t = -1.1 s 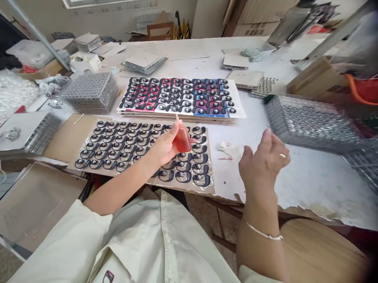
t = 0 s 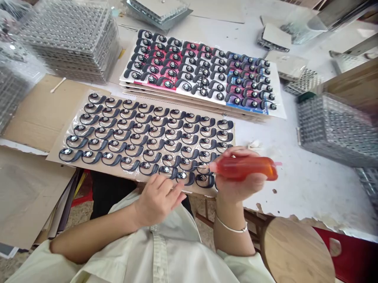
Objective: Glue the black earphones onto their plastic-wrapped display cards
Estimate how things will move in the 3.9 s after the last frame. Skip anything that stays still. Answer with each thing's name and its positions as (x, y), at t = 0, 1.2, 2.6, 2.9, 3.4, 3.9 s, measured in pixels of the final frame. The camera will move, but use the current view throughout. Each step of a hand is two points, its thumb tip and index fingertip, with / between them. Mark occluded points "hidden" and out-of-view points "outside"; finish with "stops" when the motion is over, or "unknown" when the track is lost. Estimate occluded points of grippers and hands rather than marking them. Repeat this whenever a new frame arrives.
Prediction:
red glue squeeze bottle: (245, 168) (190, 162) (185, 163) stops
left hand: (182, 193)/(183, 182) (167, 186)/(167, 172) (166, 189)/(167, 172) stops
right hand: (262, 175)/(237, 155) (183, 162)/(187, 155) (175, 159)/(180, 157) stops

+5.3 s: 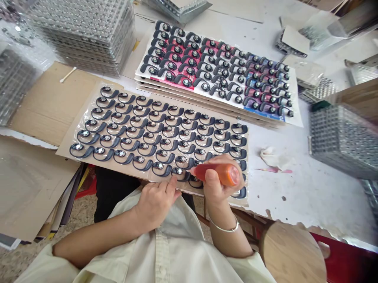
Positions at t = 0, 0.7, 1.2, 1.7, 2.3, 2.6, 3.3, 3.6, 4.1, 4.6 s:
red glue squeeze bottle: (216, 174) (212, 173) (212, 177) (212, 178) (213, 179) (212, 180) (211, 181) (210, 181) (207, 181) (206, 182)
right hand: (205, 170)/(210, 165) (198, 168)/(206, 163) (196, 173)/(205, 167) unknown

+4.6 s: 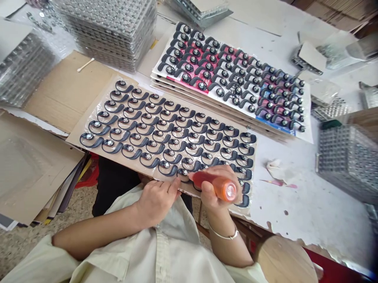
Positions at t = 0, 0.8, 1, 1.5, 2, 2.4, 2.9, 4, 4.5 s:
red glue squeeze bottle: (214, 186) (273, 203) (263, 199) (248, 192) (237, 188) (238, 188) (238, 187) (242, 188) (251, 192)
left hand: (178, 189)/(179, 179) (193, 201)/(198, 189) (192, 198)/(199, 187) stops
right hand: (200, 181)/(211, 174) (281, 204)/(269, 189) (263, 198)/(256, 186) (242, 190)/(238, 180) (226, 184)/(229, 177) (228, 184)/(231, 177) (227, 182)/(230, 176) (228, 182)/(234, 177) (242, 188)/(243, 181)

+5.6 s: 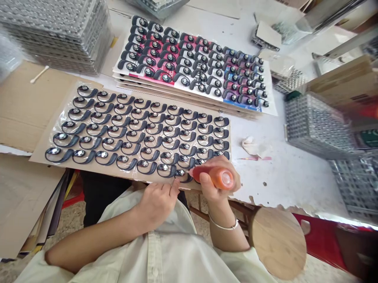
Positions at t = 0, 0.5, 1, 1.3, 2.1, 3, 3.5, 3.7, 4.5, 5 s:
red glue squeeze bottle: (213, 176) (209, 173) (214, 179) (216, 182) (212, 184) (250, 182) (224, 149) (222, 149) (214, 150) (210, 148)
left hand: (175, 189)/(178, 180) (174, 188)/(178, 180) (173, 188)/(178, 180) (173, 187)/(178, 180) (173, 187)/(177, 180) (174, 190)/(179, 181) (191, 184)/(186, 167) (195, 179)/(186, 160) (175, 193)/(175, 183) (172, 194)/(174, 183)
right hand: (198, 172)/(206, 168) (192, 168)/(200, 167) (200, 176)/(206, 170) (204, 180)/(207, 173) (202, 184)/(206, 175) (249, 178)/(243, 169) (220, 145)/(217, 144) (216, 146)/(214, 143) (206, 148)/(206, 144) (200, 145)/(202, 144)

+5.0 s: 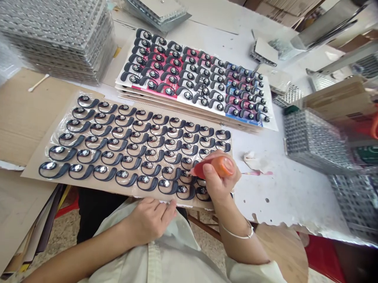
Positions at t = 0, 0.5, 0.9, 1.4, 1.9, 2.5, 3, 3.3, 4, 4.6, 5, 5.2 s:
red glue squeeze bottle: (214, 167) (215, 166) (215, 166) (216, 166) (217, 166) (220, 168) (224, 170) (222, 170) (219, 175) (216, 178) stops
right hand: (203, 164)/(206, 162) (203, 163)/(206, 162) (203, 162)/(207, 162) (205, 161)/(209, 162) (205, 161)/(208, 162) (208, 163)/(212, 165) (213, 163)/(215, 164) (210, 163)/(213, 164) (204, 169)/(211, 168) (199, 174)/(207, 171) (202, 172)/(210, 170) (203, 173)/(210, 169)

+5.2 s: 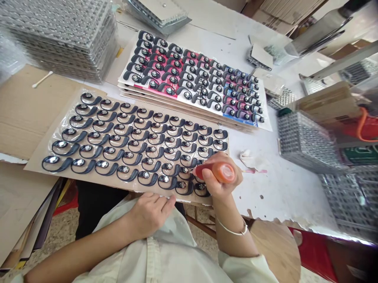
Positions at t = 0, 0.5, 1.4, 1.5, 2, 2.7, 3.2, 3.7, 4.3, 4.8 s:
red glue squeeze bottle: (216, 172) (215, 172) (215, 172) (215, 171) (214, 170) (216, 170) (218, 170) (233, 144) (214, 145) (213, 144)
left hand: (168, 204)/(175, 196) (168, 204)/(175, 197) (169, 203)/(175, 196) (169, 205)/(175, 197) (184, 173)/(180, 178) (172, 191)/(174, 189) (168, 205)/(171, 203) (167, 203)/(171, 203) (167, 204)/(170, 203) (167, 206)/(171, 203)
right hand: (201, 168)/(208, 164) (200, 169)/(208, 164) (200, 169)/(206, 164) (200, 169)/(206, 164) (200, 166)/(205, 165) (201, 166)/(207, 167) (208, 167)/(210, 165) (229, 140)/(224, 141) (203, 141)/(205, 146) (204, 140)/(205, 144)

